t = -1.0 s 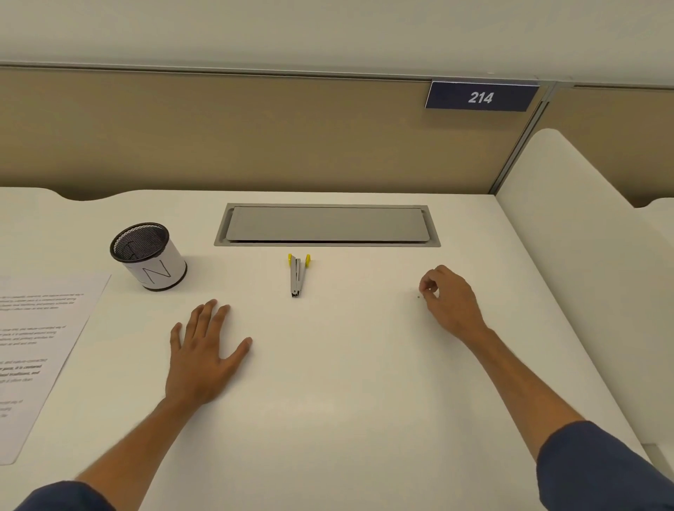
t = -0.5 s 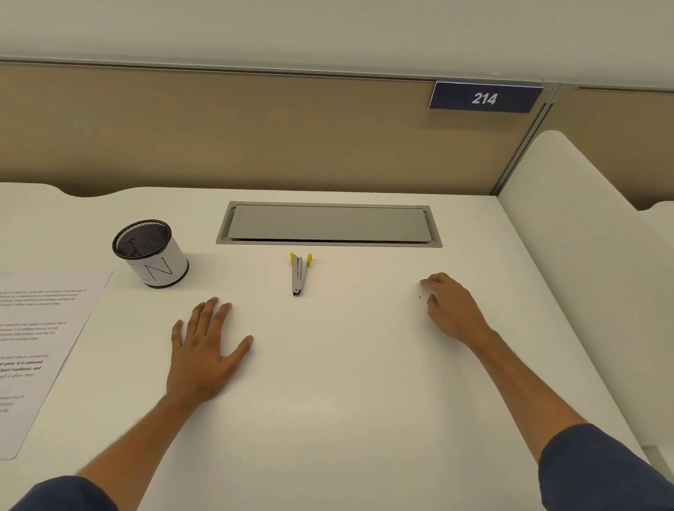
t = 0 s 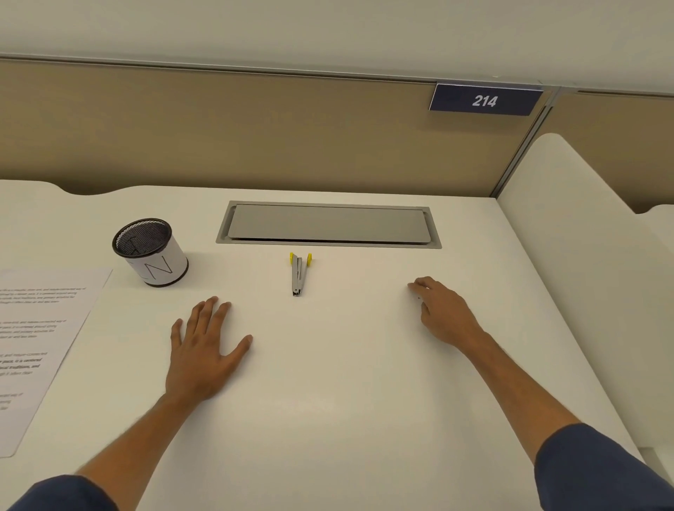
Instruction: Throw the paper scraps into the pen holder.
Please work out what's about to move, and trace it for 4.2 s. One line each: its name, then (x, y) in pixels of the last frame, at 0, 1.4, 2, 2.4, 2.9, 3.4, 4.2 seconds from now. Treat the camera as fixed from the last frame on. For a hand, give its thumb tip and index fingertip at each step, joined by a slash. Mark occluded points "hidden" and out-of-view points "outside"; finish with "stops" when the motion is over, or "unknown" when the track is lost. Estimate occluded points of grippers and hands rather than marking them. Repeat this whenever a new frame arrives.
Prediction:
right hand: (430, 301)/(413, 283) (424, 297)/(419, 303) (429, 292)/(422, 296) (426, 295)/(421, 299) (423, 296)/(419, 303) (425, 289)/(420, 290) (422, 292)/(416, 299)

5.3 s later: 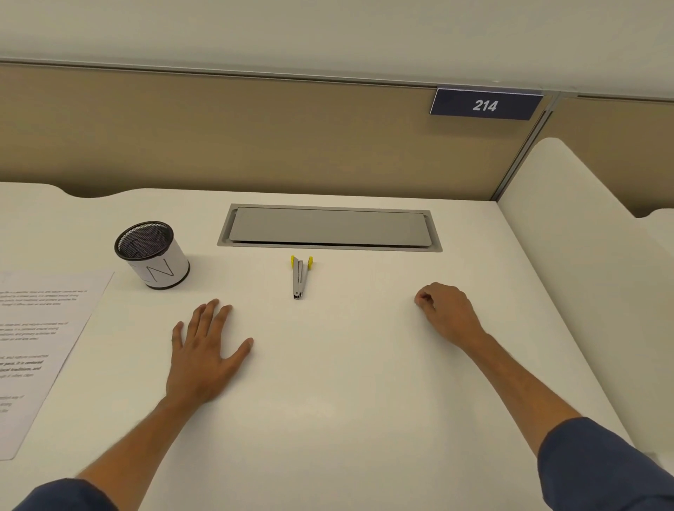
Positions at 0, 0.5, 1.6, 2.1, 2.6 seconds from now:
right hand: (425, 299)/(420, 305) (430, 298)/(423, 304) (159, 228)/(154, 235) (138, 245)/(135, 241) (161, 234)/(166, 231)

